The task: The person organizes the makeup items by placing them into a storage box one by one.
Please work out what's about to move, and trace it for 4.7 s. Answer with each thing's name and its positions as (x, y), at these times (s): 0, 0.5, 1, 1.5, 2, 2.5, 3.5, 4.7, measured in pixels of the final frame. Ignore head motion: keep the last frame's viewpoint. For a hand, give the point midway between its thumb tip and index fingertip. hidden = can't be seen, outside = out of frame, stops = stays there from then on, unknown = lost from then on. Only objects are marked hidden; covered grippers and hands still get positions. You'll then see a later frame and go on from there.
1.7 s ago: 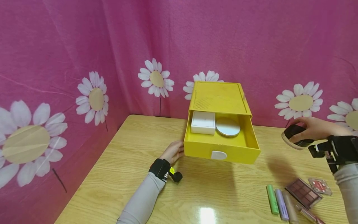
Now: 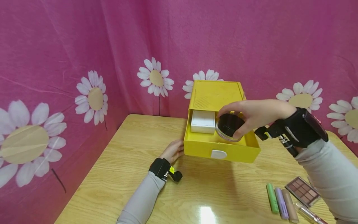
round powder jar with black lid: (230, 127) (222, 132) (224, 135) stops
right hand: (225, 128) (218, 134) (221, 140) (220, 143) (219, 142) (219, 141) (221, 124) (215, 154)

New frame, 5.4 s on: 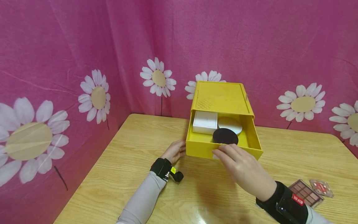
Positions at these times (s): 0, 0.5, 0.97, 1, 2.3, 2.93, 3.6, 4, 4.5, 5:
yellow drawer with white handle: (224, 142) (223, 137) (223, 127) (223, 126) (222, 121) stops
right hand: (218, 153) (217, 150) (217, 137) (217, 136) (216, 123) (214, 128) (215, 138) (217, 137) (218, 139) (218, 146)

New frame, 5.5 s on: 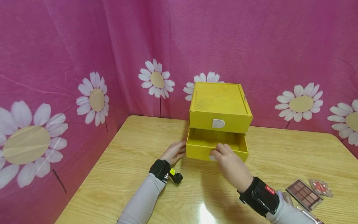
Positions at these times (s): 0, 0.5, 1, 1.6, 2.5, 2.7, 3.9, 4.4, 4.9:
yellow drawer with white handle: (217, 146) (217, 151) (217, 154) stops
right hand: (215, 155) (213, 164) (213, 171) (213, 175) (234, 167) (255, 155) unknown

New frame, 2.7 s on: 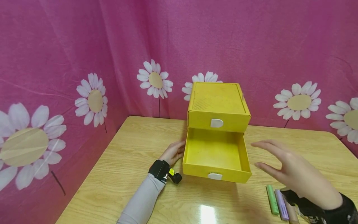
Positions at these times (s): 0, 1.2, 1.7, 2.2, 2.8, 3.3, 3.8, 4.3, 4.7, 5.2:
eyeshadow palette: hidden hidden (299, 190) (298, 190) (294, 170) (272, 151) (238, 145) (212, 147) (205, 147) (200, 148)

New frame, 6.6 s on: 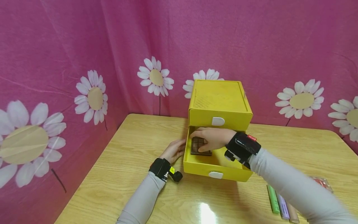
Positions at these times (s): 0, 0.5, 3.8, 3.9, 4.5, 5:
clear blush compact: (322, 184) hidden hidden (299, 152) (268, 139) (240, 142)
right hand: (196, 143) (207, 143) unknown

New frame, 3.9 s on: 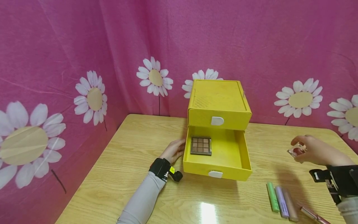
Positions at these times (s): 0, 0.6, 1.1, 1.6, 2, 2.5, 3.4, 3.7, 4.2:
clear blush compact: (298, 151) (267, 138) (239, 141) (228, 146) (223, 147) (222, 148) (222, 148) (223, 147) hidden
right hand: (289, 151) (259, 139) (235, 144) (228, 146) (227, 147) (224, 147) (221, 147) (214, 143) (208, 158)

